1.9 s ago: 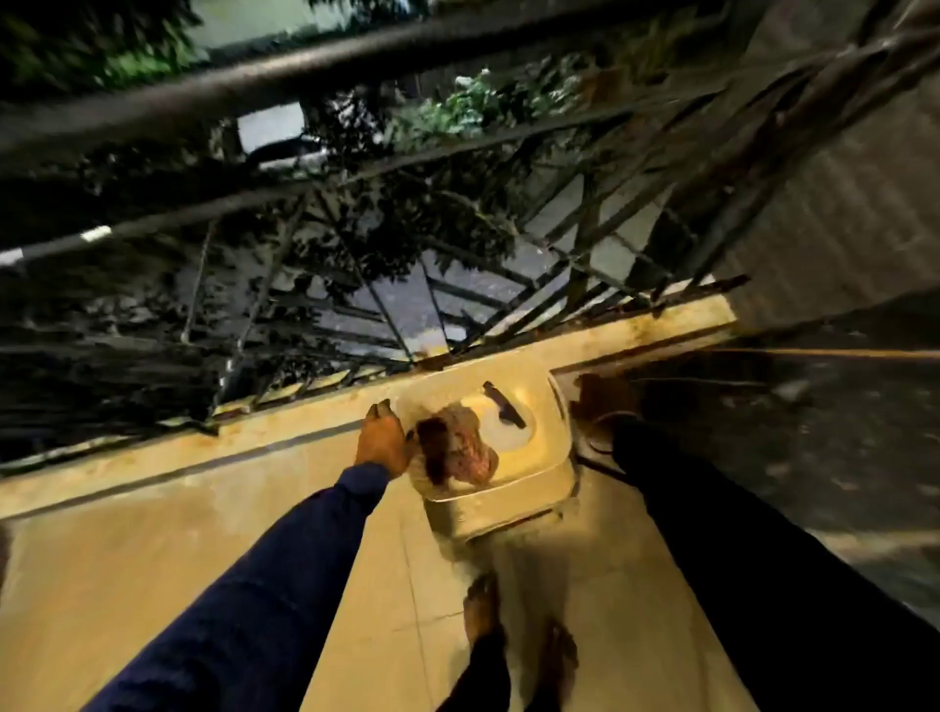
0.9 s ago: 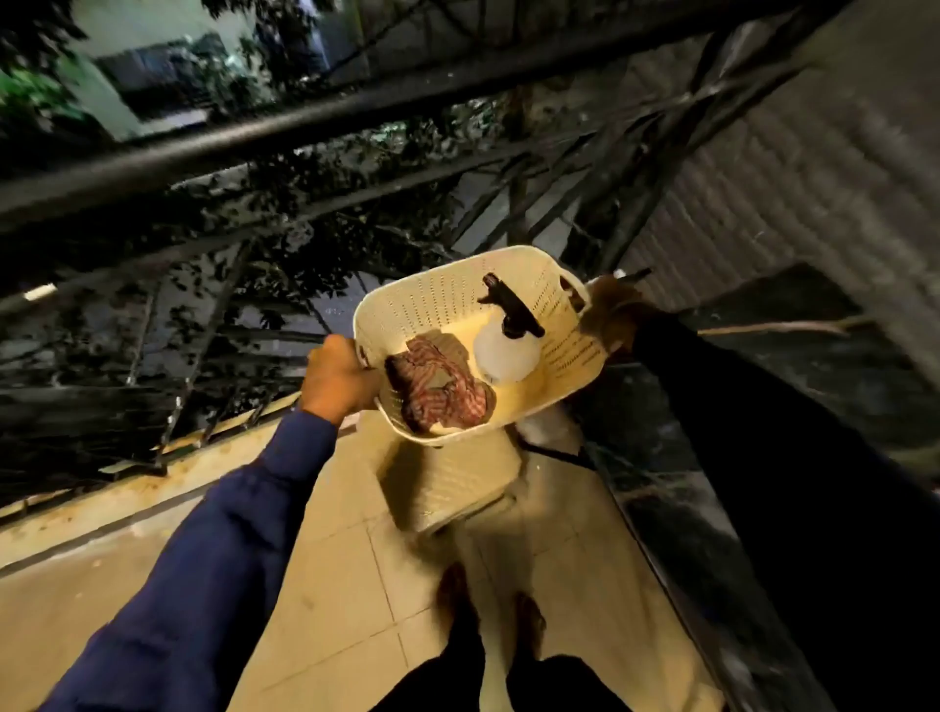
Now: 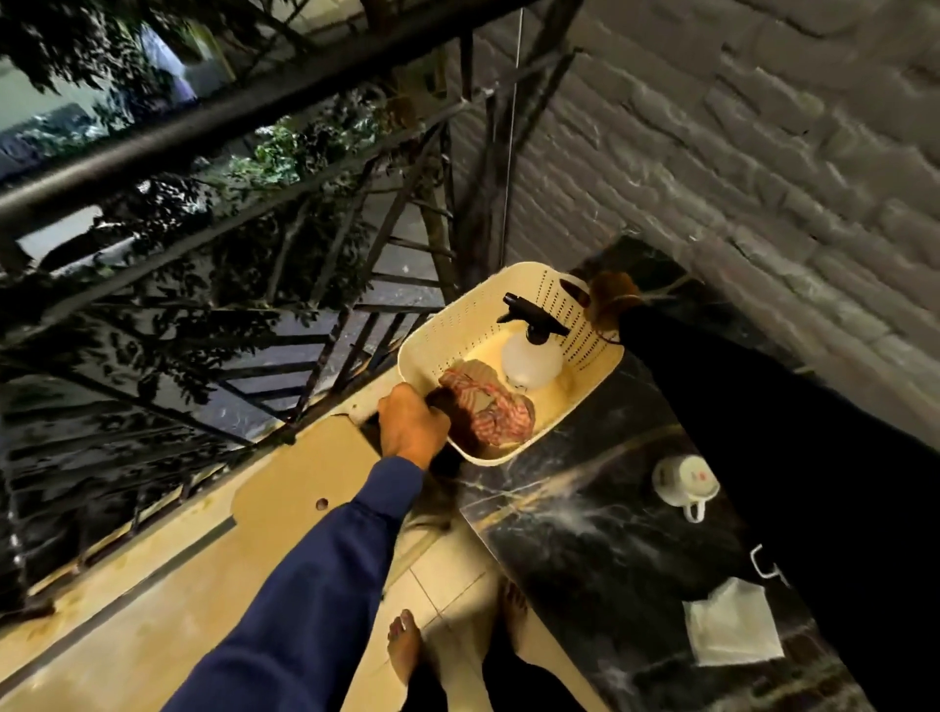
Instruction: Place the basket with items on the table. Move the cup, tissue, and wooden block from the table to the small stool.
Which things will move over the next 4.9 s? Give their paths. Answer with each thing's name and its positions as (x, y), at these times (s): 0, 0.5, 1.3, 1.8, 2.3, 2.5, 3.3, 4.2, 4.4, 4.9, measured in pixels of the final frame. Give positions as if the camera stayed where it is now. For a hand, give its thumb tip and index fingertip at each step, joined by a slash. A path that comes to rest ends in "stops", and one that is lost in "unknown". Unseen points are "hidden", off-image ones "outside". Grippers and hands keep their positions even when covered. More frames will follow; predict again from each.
red checked rag: (485, 407) (514, 411) stops
wooden napkin holder: hidden (745, 453) (745, 453) (753, 450) (753, 460) (750, 466) (754, 472) (789, 456) (767, 422) (399, 328)
white tissue: (733, 624) (733, 624) (733, 624) (726, 624) (855, 529) (845, 466) (794, 456) (832, 420) (808, 387) (371, 293)
white cup: (767, 562) (767, 562) (767, 562) (767, 562) (767, 562) (767, 562) (767, 562) (786, 533) (798, 505) (491, 367)
left hand: (429, 417)/(422, 414) (543, 355)/(521, 310) (780, 457)/(770, 427) (796, 443)/(771, 438) (797, 451)/(760, 466) (792, 453)/(763, 468) (805, 441)/(776, 456) (837, 463)/(802, 440) (820, 431)/(771, 398) (413, 333)/(370, 321)
right hand: (592, 309)/(593, 293) (676, 307)/(683, 313) (780, 594)/(813, 581) (754, 633)/(780, 627) (872, 530)/(881, 521) (853, 468)/(876, 468) (825, 429)/(841, 426) (799, 550)/(861, 532) (805, 529)/(856, 499) (465, 424)/(491, 342)

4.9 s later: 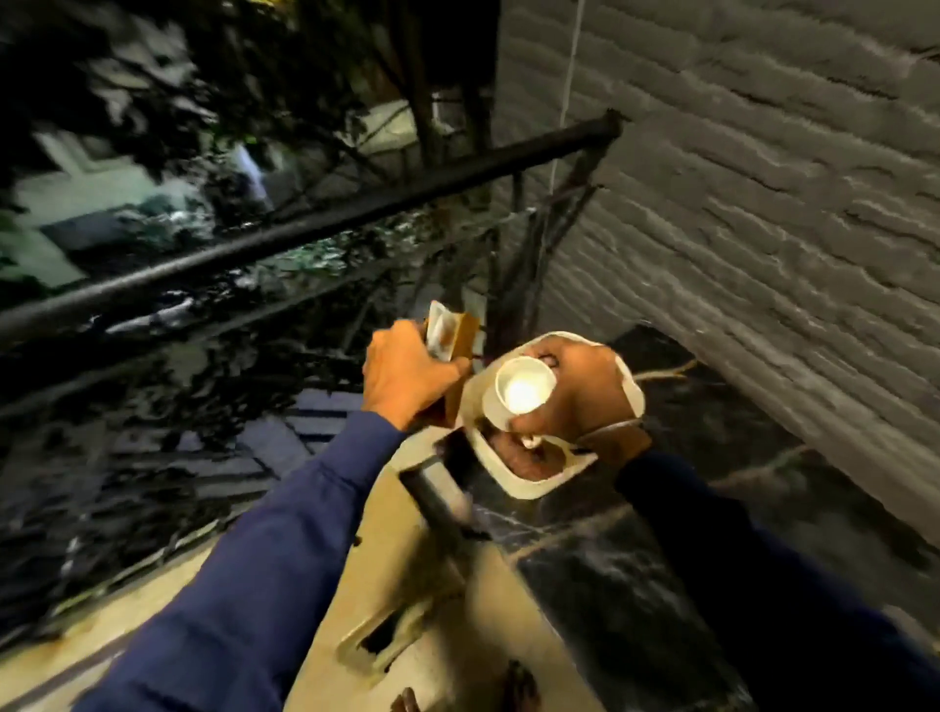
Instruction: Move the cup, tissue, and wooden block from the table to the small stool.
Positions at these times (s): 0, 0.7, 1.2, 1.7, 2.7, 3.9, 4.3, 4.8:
wooden napkin holder: (454, 360) (273, 526) (298, 537) (299, 516) hidden (297, 543) stops
white tissue: (441, 330) (243, 522) (272, 530) hidden hidden (288, 542) stops
white cup: (521, 391) (321, 507) (340, 515) (327, 511) (336, 508) stops
white cup: hidden hidden hidden hidden (711, 541) (699, 441) (527, 445) (274, 574)
small clear glass: hidden hidden hidden hidden (898, 614) (787, 478) (626, 445) (311, 518)
left hand: (468, 359)/(436, 352) (273, 530)/(256, 541) (300, 533)/(278, 541) (285, 505)/(254, 497) (713, 535)/(732, 509) (725, 464)/(695, 432) (568, 467)/(511, 421) (300, 593)/(256, 560)
right hand: (506, 420)/(525, 366) (306, 529)/(308, 484) (332, 531)/(325, 489) (326, 519)/(334, 481) (841, 588)/(881, 577) (748, 487)/(786, 459) (597, 456)/(621, 408) (320, 551)/(335, 516)

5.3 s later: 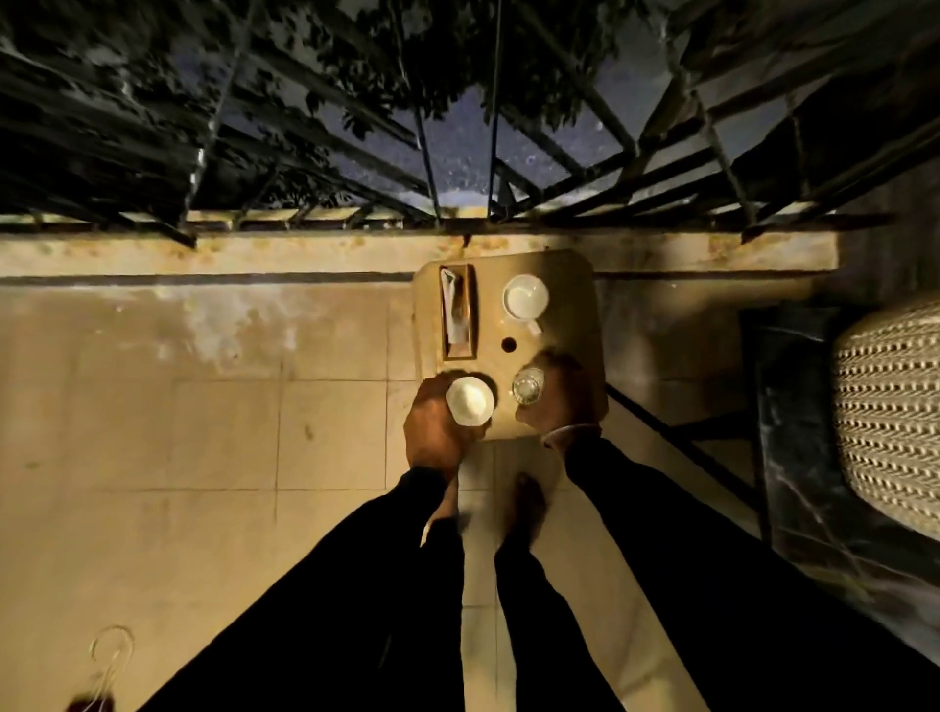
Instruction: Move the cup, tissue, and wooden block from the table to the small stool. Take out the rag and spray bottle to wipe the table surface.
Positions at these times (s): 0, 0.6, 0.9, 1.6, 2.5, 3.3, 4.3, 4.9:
cream plastic basket: (891, 415) (891, 415) (891, 415) (891, 415) (931, 355) (906, 350) (905, 335) (905, 335)
red checked rag: outside outside outside outside outside (931, 428) (878, 437) outside
small clear glass: (529, 386) (520, 376) (527, 381) (505, 458) hidden hidden hidden hidden
left hand: (494, 425)/(462, 379) (491, 416)/(461, 368) (498, 421)/(464, 366) (757, 316)/(793, 198) outside outside outside unknown
right hand: (513, 414)/(533, 365) (505, 405)/(530, 353) (508, 406)/(532, 352) (766, 377)/(840, 325) outside outside outside unknown

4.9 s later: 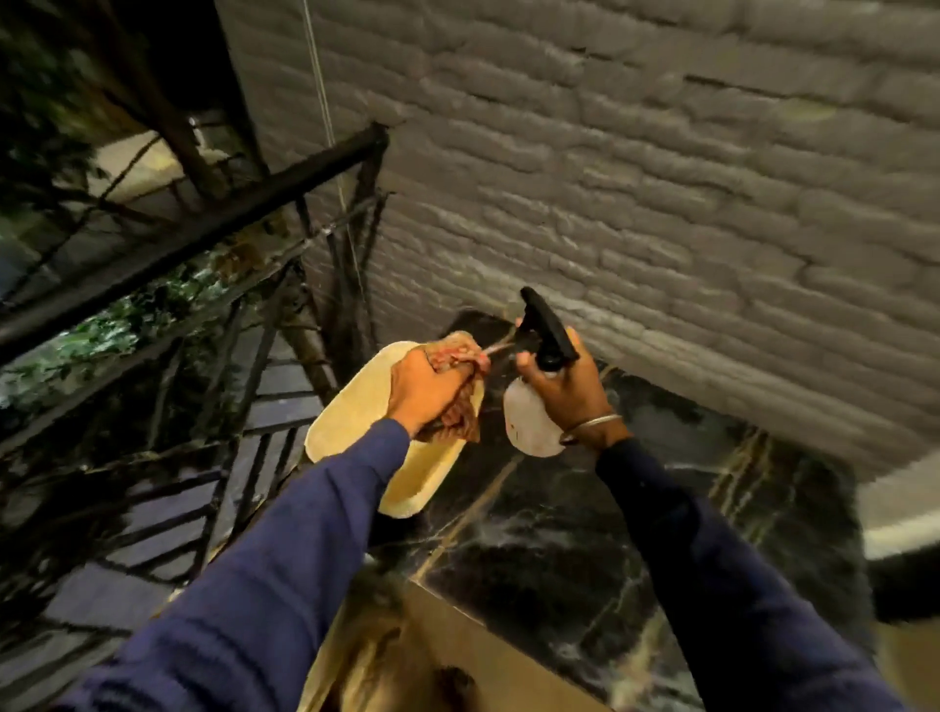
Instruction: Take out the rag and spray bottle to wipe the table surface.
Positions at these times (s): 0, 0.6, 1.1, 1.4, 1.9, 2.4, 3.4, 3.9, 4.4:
red checked rag: (452, 389) (673, 503) (759, 524) (762, 515) (721, 482) (849, 479) (725, 455) (666, 444) (824, 600)
white spray bottle with black trigger: (538, 396) (830, 668) outside outside (939, 640) (937, 595) (899, 633) (879, 654) outside
left hand: (472, 365)/(461, 364) (691, 477)/(694, 493) (792, 507)/(749, 497) (789, 504)/(753, 488) (745, 514)/(723, 475) (855, 500)/(864, 483) unknown
right hand: (519, 357)/(527, 328) (799, 561)/(808, 546) outside/(939, 605) outside/(931, 592) (917, 576)/(900, 570) (938, 536)/(903, 533) unknown

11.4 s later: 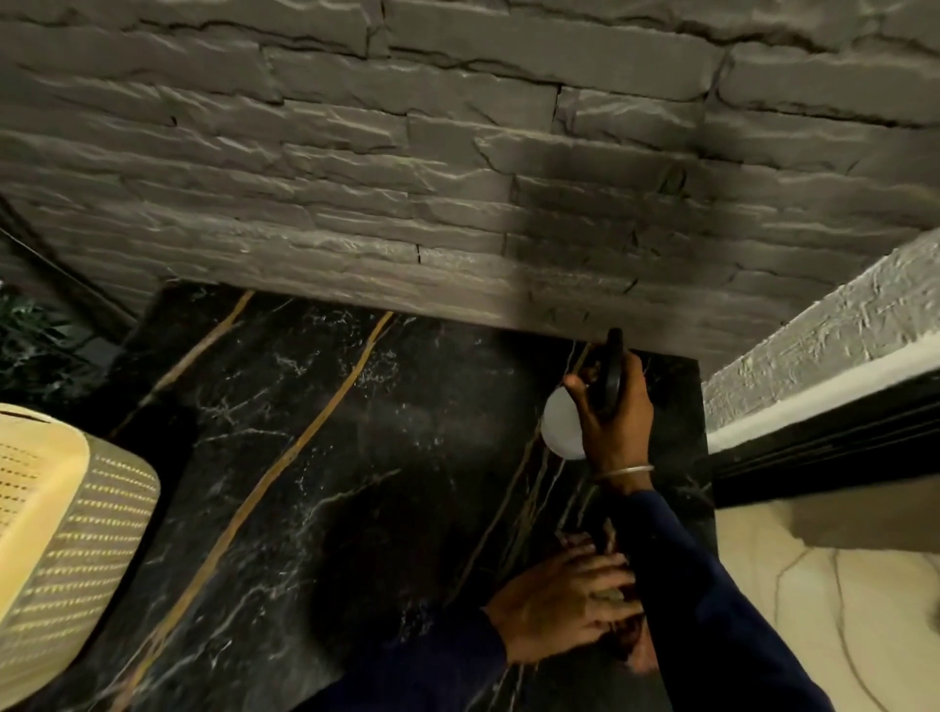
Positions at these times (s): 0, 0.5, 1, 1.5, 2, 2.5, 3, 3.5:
cream plastic basket: (62, 536) (62, 536) (62, 536) (121, 522) (241, 489) (448, 489) (434, 497) (434, 497)
red checked rag: (624, 609) (643, 589) (590, 598) (590, 598) (590, 598) (590, 598) (625, 593) (630, 579)
white spray bottle with black trigger: (579, 411) (582, 413) (582, 413) (582, 413) (582, 413) (582, 413) (583, 416) (594, 389)
left hand: (608, 620)/(629, 601) (606, 649)/(608, 620) (222, 440)/(258, 413) outside (17, 515)/(32, 505) (328, 503)/(332, 492) (589, 453)/(585, 382) (661, 416)/(609, 342)
right hand: (564, 375)/(603, 346) (572, 412)/(637, 409) (271, 415)/(277, 427) (0, 541)/(98, 489) (246, 469)/(266, 462) (522, 444)/(544, 434) (612, 527)/(662, 506) (550, 604)/(628, 533)

